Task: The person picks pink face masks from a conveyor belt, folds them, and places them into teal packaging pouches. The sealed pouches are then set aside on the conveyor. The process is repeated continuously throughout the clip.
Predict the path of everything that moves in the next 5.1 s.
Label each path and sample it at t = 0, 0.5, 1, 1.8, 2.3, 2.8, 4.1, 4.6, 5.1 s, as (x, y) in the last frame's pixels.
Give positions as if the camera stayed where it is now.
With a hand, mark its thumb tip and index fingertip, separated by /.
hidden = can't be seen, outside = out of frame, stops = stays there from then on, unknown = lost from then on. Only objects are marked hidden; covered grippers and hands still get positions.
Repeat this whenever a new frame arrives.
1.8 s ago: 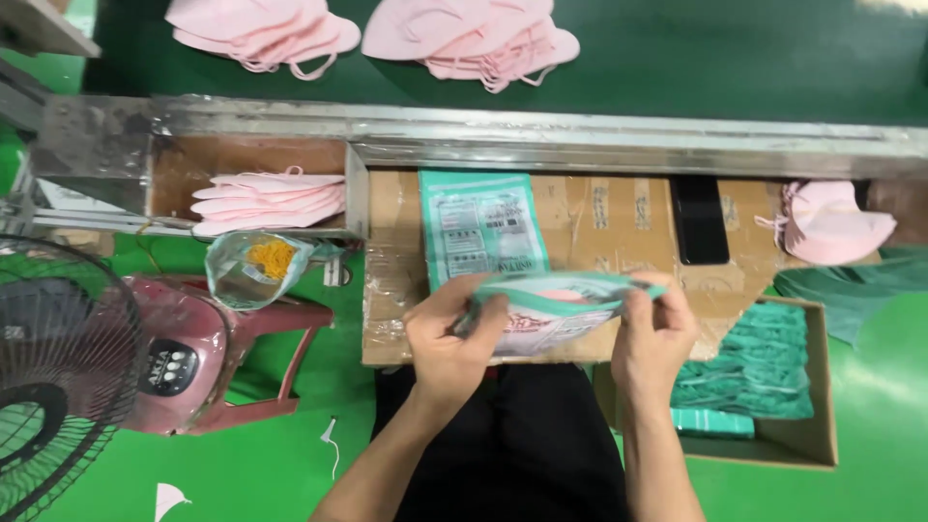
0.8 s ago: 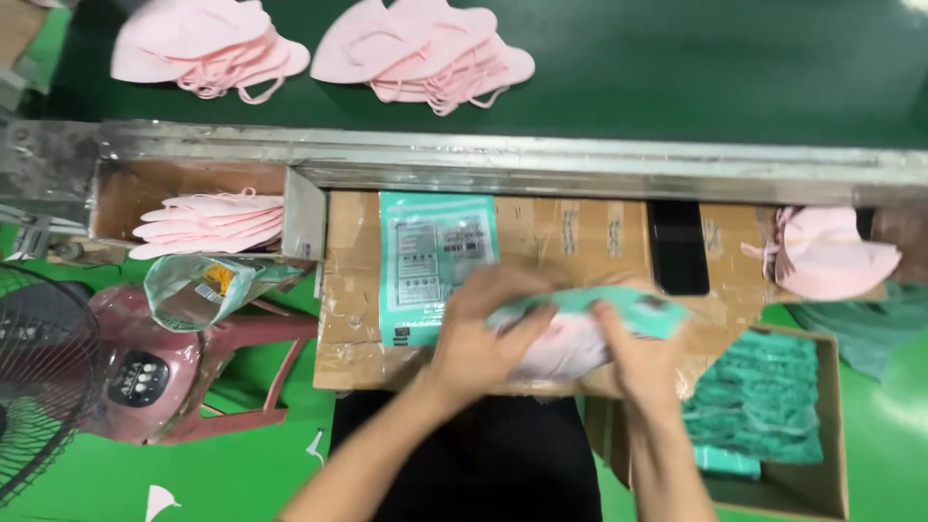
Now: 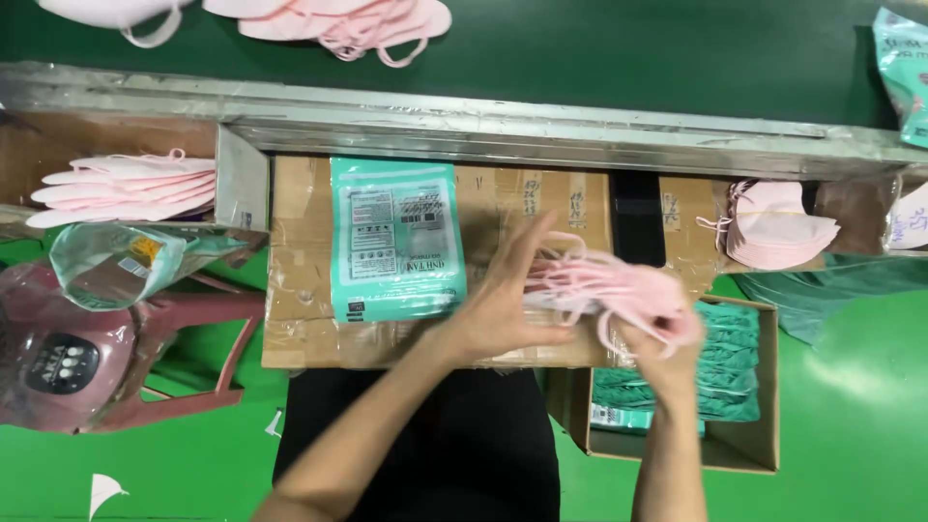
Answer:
stack of pink face masks: (609, 293) (573, 300) (587, 293) (494, 316) (483, 258) hidden hidden hidden hidden
teal mask pouch: (397, 239) (397, 239) (394, 252) (460, 231) (444, 208) (509, 321) (498, 375) (797, 100) (917, 59)
teal mask pouch: hidden hidden hidden (310, 296) (310, 296) (310, 296) (310, 296) (412, 255) (379, 247)
stack of empty teal pouches: (397, 242) (397, 242) (397, 242) (397, 242) (397, 242) (397, 242) (397, 242) (423, 236) (401, 241)
left hand: (573, 340)/(560, 222) (559, 328)/(546, 252) (421, 322)/(425, 307) (442, 342)/(431, 324) (461, 305)/(454, 278) (488, 368)/(486, 323) (495, 362)/(490, 347) (402, 281)/(354, 216) (330, 264)/(328, 237)
right hand: (587, 317)/(628, 246) (549, 336)/(599, 275) (603, 301)/(605, 277) (513, 297)/(520, 288) (511, 309)/(501, 296) (519, 345)/(535, 314) (534, 358)/(541, 357) (738, 177)/(799, 181) (444, 287)/(470, 248)

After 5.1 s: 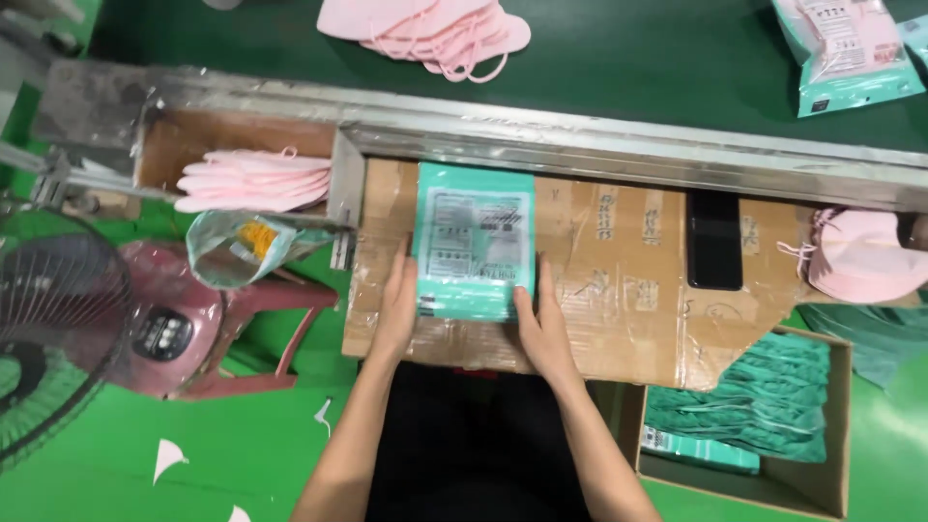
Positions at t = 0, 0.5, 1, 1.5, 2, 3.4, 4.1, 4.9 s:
stack of pink face masks: (426, 32) (426, 32) (495, 19) (691, 306) (631, 327) (535, 309) (530, 273) hidden
teal mask pouch: (476, 241) (493, 244) (498, 252) (498, 252) (498, 252) (487, 240) (479, 217) (592, 268)
left hand: (413, 260)/(409, 236) (426, 253)/(417, 229) (539, 87)/outside (671, 324)/(706, 277) (614, 370)/(599, 274) (500, 282)/(504, 269) (513, 291)/(513, 278) (599, 409)/(612, 385)
right hand: (516, 290)/(542, 256) (512, 271)/(540, 238) (564, 272)/(569, 249) (670, 317)/(689, 285) (608, 346)/(678, 290) (549, 294)/(561, 286) (554, 314)/(540, 297) (612, 319)/(622, 298)

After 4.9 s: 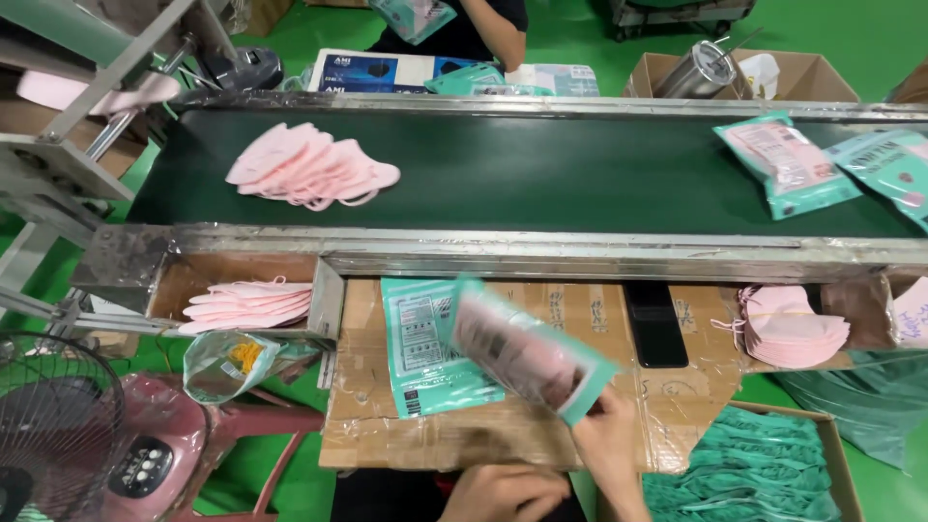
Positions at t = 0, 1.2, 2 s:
teal mask pouch: (529, 351) (530, 453) (626, 229)
left hand: (547, 479)/(555, 453) (483, 437)/(485, 424) (373, 343)/(348, 325)
right hand: (554, 395)/(560, 375) (564, 419)/(565, 412) (490, 326)/(492, 299)

